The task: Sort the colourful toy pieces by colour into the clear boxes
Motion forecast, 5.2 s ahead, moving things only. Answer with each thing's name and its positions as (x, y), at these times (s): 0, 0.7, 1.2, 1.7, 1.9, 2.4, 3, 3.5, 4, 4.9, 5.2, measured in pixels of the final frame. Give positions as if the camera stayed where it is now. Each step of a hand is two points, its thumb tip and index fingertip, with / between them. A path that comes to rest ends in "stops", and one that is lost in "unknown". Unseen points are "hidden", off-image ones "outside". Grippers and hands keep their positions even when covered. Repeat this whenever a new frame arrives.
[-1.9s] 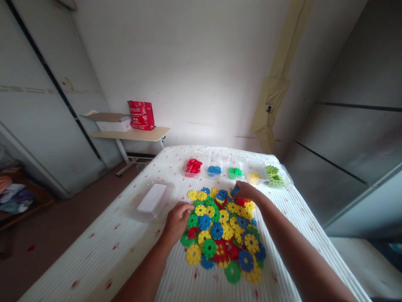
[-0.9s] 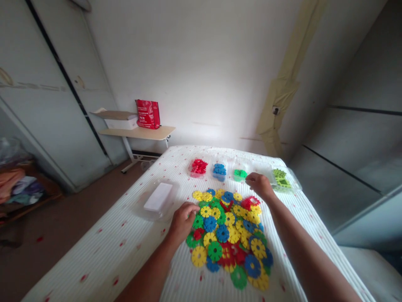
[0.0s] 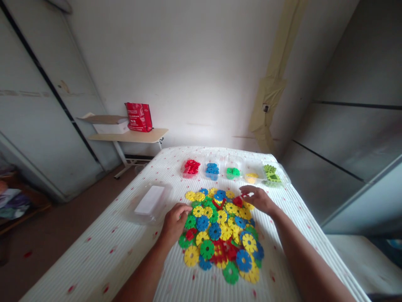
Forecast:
red open-frame toy piece: (238, 201) (237, 199) (216, 207) (217, 211) (217, 211) (217, 211) (217, 211) (217, 211) (217, 211) (218, 208) (204, 187)
small red toy block: hidden hidden (198, 213) (198, 213) (192, 214) (193, 188) (193, 166) hidden hidden hidden hidden
left hand: (186, 212)/(192, 211) (186, 212)/(191, 211) (186, 212)/(192, 211) (194, 219)/(200, 208) (192, 217)/(197, 210) (202, 203)/(204, 205) (194, 173)/(195, 170) (192, 175)/(196, 174) (212, 211)/(217, 203) (214, 206)/(219, 206) (201, 188)/(201, 188)
right hand: (246, 198)/(239, 191) (238, 198)/(237, 199) (216, 202)/(212, 198) (247, 189)/(245, 194) (243, 193)/(242, 198) stops

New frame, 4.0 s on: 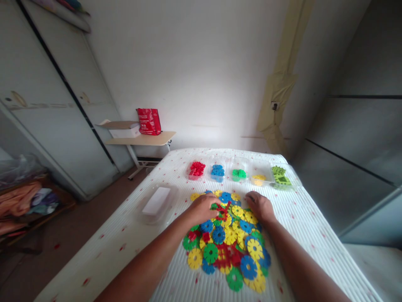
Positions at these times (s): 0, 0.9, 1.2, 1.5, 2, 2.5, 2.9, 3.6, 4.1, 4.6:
red open-frame toy piece: (222, 214) (223, 211) (208, 189) (195, 162) hidden hidden hidden hidden hidden hidden
flat red toy piece: (228, 206) (228, 206) (228, 206) (228, 206) (228, 206) (228, 201) (207, 197) (196, 211) hidden hidden
left hand: (217, 213)/(221, 206) (219, 209)/(224, 209) (205, 190)/(205, 190) (195, 159)/(192, 160) (222, 201)/(229, 198) (224, 207)/(230, 199) (208, 207)/(209, 192) (200, 216)/(203, 214) unknown

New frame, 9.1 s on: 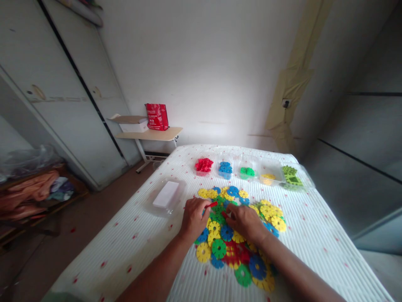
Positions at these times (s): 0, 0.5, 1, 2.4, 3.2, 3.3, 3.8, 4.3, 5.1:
red toothed toy piece: (212, 205) (214, 203) (219, 207) (227, 211) (209, 171) (208, 165) (208, 162) hidden hidden
red square frame toy piece: hidden hidden hidden hidden hidden hidden hidden (244, 253) (245, 233)
left hand: (208, 208)/(211, 207) (207, 209)/(214, 210) (211, 212)/(214, 211) (223, 212)/(225, 212) (213, 174)/(210, 173) (212, 164)/(209, 163) (206, 163)/(207, 161) (229, 254)/(235, 242) (226, 251)/(221, 217)
right hand: (230, 217)/(230, 215) (234, 212)/(232, 211) (226, 208)/(227, 210) (278, 187)/(276, 189) (277, 192)/(275, 193) (277, 192)/(275, 193) (276, 193)/(273, 193) (275, 196)/(273, 196) (246, 222)/(239, 213)

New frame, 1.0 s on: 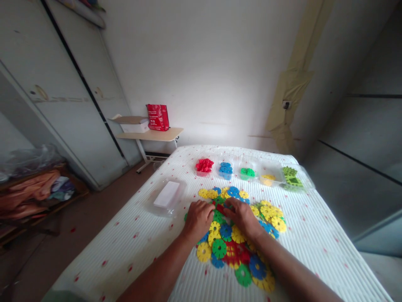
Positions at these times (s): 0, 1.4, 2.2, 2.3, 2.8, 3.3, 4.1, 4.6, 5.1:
red toothed toy piece: (219, 207) (227, 211) (210, 172) (209, 165) (209, 163) hidden hidden hidden hidden
red lattice toy piece: (232, 253) (232, 253) (232, 253) (232, 253) (232, 253) (232, 253) (232, 253) (237, 242) (233, 233)
red square frame toy piece: hidden hidden hidden hidden hidden (245, 253) (245, 233) (246, 223) (249, 219)
left hand: (211, 212)/(215, 211) (224, 213)/(226, 213) (214, 175)/(211, 173) (213, 164)/(210, 163) (206, 164)/(208, 162) (229, 254)/(235, 242) (226, 251)/(221, 217) (230, 251)/(231, 243) (225, 238)/(227, 229)
right hand: (227, 209)/(227, 210) (278, 188)/(276, 190) (277, 193)/(275, 194) (277, 193)/(275, 194) (276, 193)/(274, 194) (276, 196)/(273, 197) (246, 223)/(239, 213) (248, 225)/(250, 229) (254, 222)/(251, 219)

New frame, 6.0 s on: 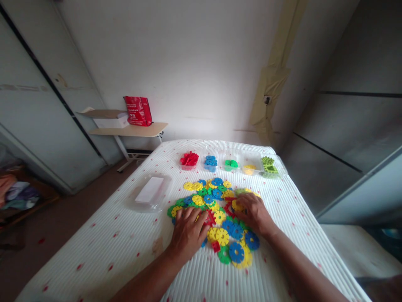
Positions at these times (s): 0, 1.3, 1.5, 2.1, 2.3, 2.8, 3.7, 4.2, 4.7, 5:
red lattice toy piece: (209, 218) (206, 211) (199, 205) (195, 204) (193, 203) (195, 204) (189, 204) (183, 198) (189, 157) (190, 156)
red square frame toy piece: (230, 207) (231, 211) (230, 213) (228, 212) (215, 198) (200, 198) stops
small red toy cube: (216, 247) (216, 247) (216, 247) (216, 247) (216, 247) (214, 248) (200, 187) stops
left hand: (208, 224)/(209, 215) (204, 221)/(206, 205) (196, 213)/(198, 199) (193, 212)/(193, 199) (191, 211)/(191, 197) (193, 212)/(192, 199) (188, 210)/(189, 201) (181, 203)/(182, 197) (188, 158)/(186, 157) (189, 170)/(192, 167)
right hand: (236, 209)/(237, 205) (232, 205)/(232, 206) (230, 204)/(230, 204) (230, 205)/(228, 207) (218, 195)/(217, 197) (219, 251)/(211, 248) (209, 190)/(206, 187) (247, 191)/(246, 192) (251, 195)/(249, 197) (252, 195)/(249, 197)

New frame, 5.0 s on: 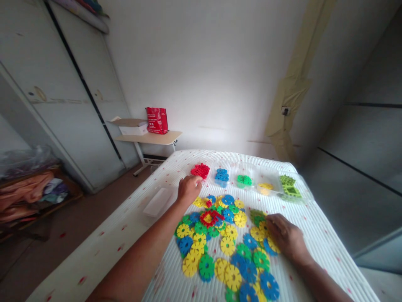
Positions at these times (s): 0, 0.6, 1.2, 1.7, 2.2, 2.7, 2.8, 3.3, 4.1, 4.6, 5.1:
red square frame toy piece: (208, 218) (208, 218) (208, 218) (208, 218) (216, 218) (215, 218) (216, 217) (214, 215) (216, 217) (212, 212) (199, 167)
small red toy cube: (209, 204) (205, 186) hidden hidden hidden hidden hidden hidden hidden hidden hidden
left hand: (199, 184)/(203, 181) (204, 188)/(209, 186) (199, 181)/(205, 179) (208, 211)/(215, 207) (214, 223)/(218, 212) (215, 223)/(218, 210) (214, 223)/(218, 209) (213, 221)/(213, 215) (214, 221)/(216, 217) (213, 217)/(216, 212) (200, 171)/(198, 163)

